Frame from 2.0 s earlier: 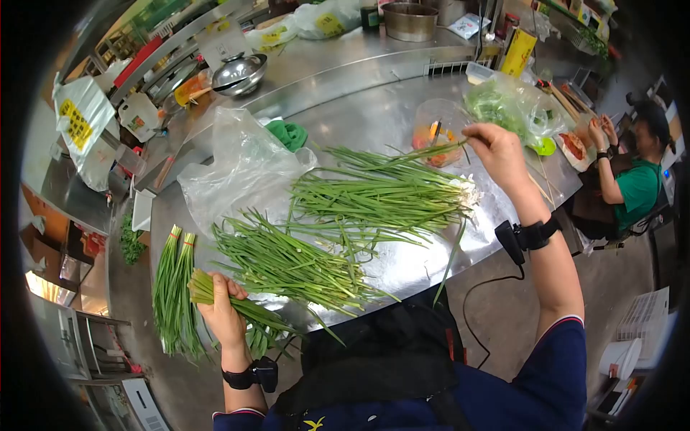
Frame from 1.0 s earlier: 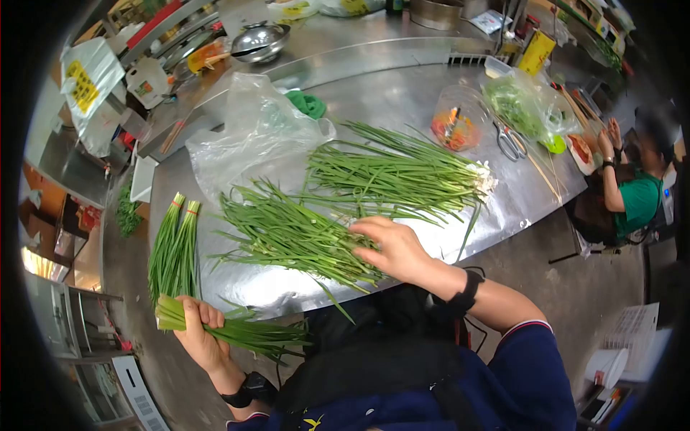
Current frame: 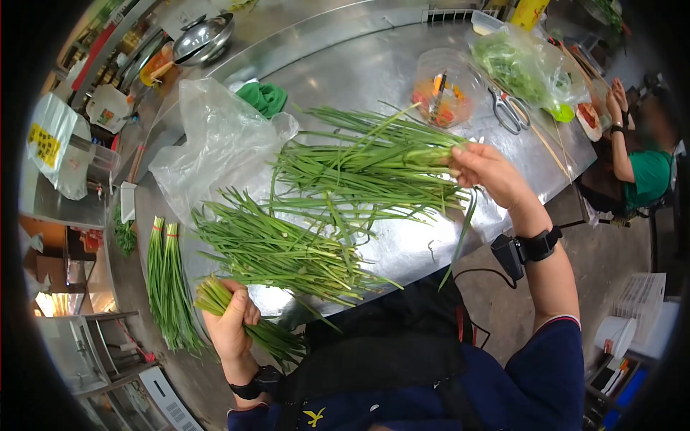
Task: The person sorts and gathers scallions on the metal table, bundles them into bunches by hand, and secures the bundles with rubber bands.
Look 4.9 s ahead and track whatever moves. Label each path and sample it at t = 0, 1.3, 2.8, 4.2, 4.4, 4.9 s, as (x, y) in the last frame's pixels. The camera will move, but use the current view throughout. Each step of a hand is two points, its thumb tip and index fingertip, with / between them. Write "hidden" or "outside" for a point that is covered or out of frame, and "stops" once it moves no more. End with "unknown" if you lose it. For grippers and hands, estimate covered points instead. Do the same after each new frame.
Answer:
bunch of green scallions: (248, 321) (254, 316) (238, 375) (213, 374) (235, 406) (252, 375)
single scallion stalk: hidden hidden hidden (310, 329) (254, 414) (271, 375)
left hand: (239, 286)/(237, 286) (251, 281)/(250, 281) (224, 349)/(224, 345) (177, 332)/(180, 324) (223, 386)/(234, 367) (255, 349)/(254, 338)
right hand: (452, 152)/(443, 164) (461, 193)/(459, 189) (345, 264)/(342, 244) (534, 286)/(490, 228) (277, 370)/(254, 366) (256, 333)/(242, 288)

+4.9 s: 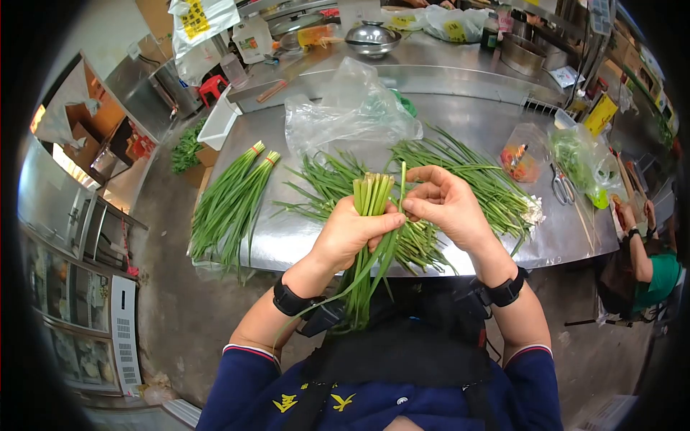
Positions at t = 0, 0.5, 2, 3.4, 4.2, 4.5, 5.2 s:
right hand: (409, 202)/(407, 175) (457, 160)/(451, 149) (408, 185)/(400, 165) (431, 167)/(429, 145) (426, 168)/(428, 151) (406, 193)/(408, 166) (408, 180)/(409, 155)

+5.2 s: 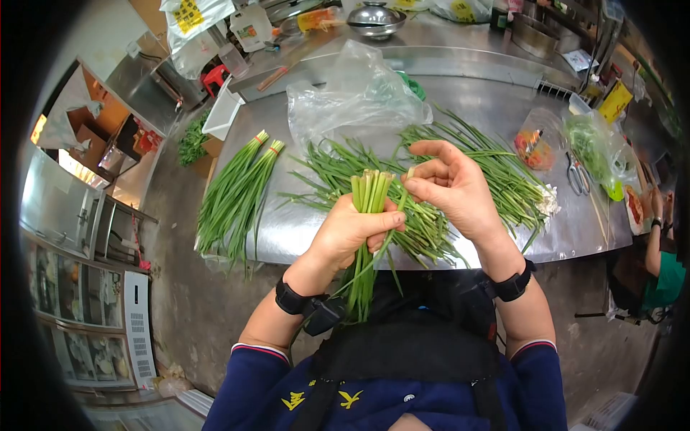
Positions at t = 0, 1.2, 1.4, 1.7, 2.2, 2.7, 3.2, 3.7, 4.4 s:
bunch of green scallions: (364, 246) (340, 228) (341, 226) (296, 223) (230, 279) (374, 219) (355, 221) (316, 221) (374, 199)
single scallion stalk: hidden hidden hidden hidden hidden hidden (523, 149) (501, 130) (401, 188)
crumpled white tissue: (549, 199) (549, 199) (549, 199) (549, 199) (549, 183) (550, 167) (549, 151) (524, 172) (524, 172)
left hand: (402, 212)/(396, 209) (318, 153)/(339, 162) (319, 149)/(332, 157) (235, 144)/(245, 145) (167, 223)/(181, 235) (378, 189)/(372, 195) (358, 180)/(353, 185) (319, 159)/(322, 159) (422, 155)/(412, 150)
right hand: (414, 175)/(416, 145) (354, 187)/(350, 160) (352, 183)/(350, 145) (379, 236)/(371, 197) (547, 188)/(547, 178) (541, 192)/(538, 180) (576, 139)/(575, 131) (617, 85)/(618, 66) (431, 97)/(431, 74)

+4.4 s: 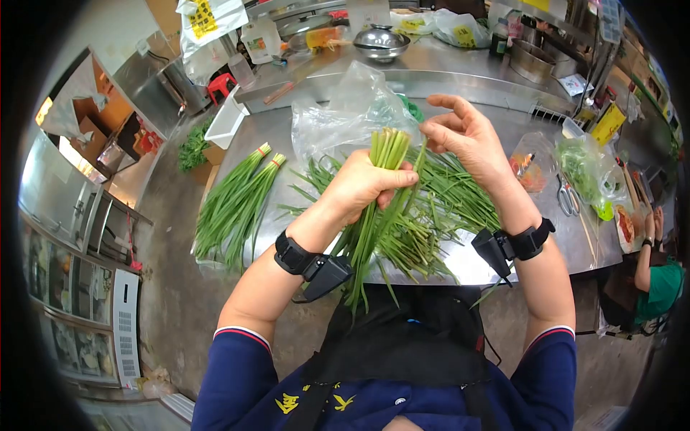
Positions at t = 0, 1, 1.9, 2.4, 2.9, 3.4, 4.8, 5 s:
bunch of green scallions: (372, 213) (354, 230) (357, 239) (351, 246) (334, 238) (330, 233) (316, 205) (343, 210)
single scallion stalk: (397, 205) (380, 221) (374, 235) (366, 243) (374, 222) (372, 231) (329, 180) (363, 175)
left hand: (418, 175)/(408, 170) (394, 191)/(393, 195) (394, 199)/(393, 201) (385, 208)/(385, 210) (358, 185)/(361, 186) (343, 172)/(347, 177) (289, 125)/(296, 123) (340, 136)/(346, 136)
right hand: (428, 123)/(429, 101) (402, 181)/(396, 159) (399, 186)/(397, 166) (393, 190)/(390, 170) (382, 199)/(376, 192) (361, 211)/(355, 232) (449, 197)/(442, 185) (375, 174)/(372, 173)

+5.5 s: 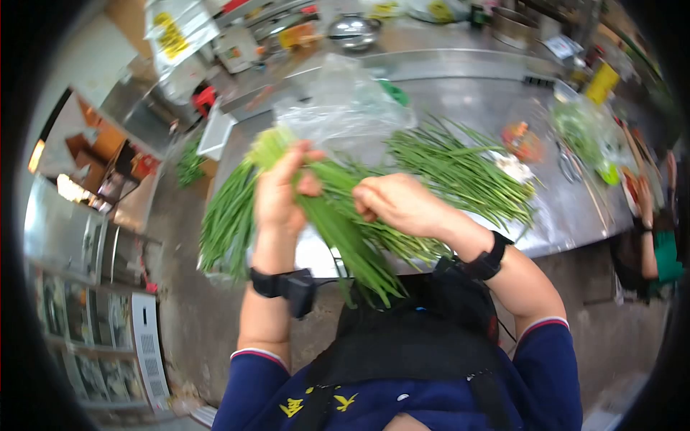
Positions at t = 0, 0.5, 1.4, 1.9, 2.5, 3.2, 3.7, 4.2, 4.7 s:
bunch of green scallions: (323, 215) (175, 246) (278, 225) (315, 223) (352, 236) (331, 244) (341, 248) (331, 259) (327, 238)
single scallion stalk: hidden hidden (536, 116) (452, 168) (371, 225) (353, 225) (362, 235) (352, 245) (350, 210)
left hand: (294, 145)/(304, 140) (96, 207)/(103, 190) (237, 169)/(244, 169) (328, 159)/(330, 156) (384, 185)/(381, 183) (353, 193)/(353, 188) (367, 199)/(369, 193) (360, 221)/(359, 209) (332, 184)/(332, 180)
right hand: (359, 188)/(364, 203) (496, 196)/(492, 188) (614, 115)/(610, 104) (484, 76)/(480, 79) (388, 171)/(385, 149) (415, 176)/(409, 171) (375, 176)/(374, 152) (398, 144)/(396, 130) (341, 200)/(340, 188)

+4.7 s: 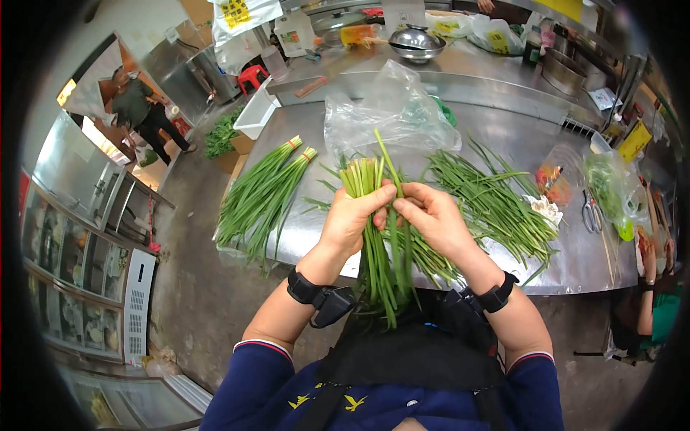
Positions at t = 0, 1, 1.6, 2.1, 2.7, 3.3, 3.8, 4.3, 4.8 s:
bunch of green scallions: (373, 237) (375, 230) (252, 175) (310, 216) (351, 244) (361, 265) (355, 273) (350, 287) (348, 290)
single scallion stalk: (401, 215) (410, 230) hidden hidden hidden hidden hidden hidden hidden
left hand: (391, 187)/(389, 183) (384, 161)/(385, 169) (192, 112)/(207, 110) (312, 156)/(329, 156) (378, 192)/(390, 183) (385, 207)/(398, 219) (386, 215)/(392, 228) (397, 258)/(415, 236) (404, 248)/(405, 232)
right hand: (396, 203)/(393, 192) (390, 195)/(394, 215) (469, 269)/(477, 274) (399, 159)/(393, 117) (376, 175)/(371, 127) (388, 190)/(361, 164) (376, 207)/(350, 178) (348, 216)/(331, 191) (329, 212)/(316, 184)

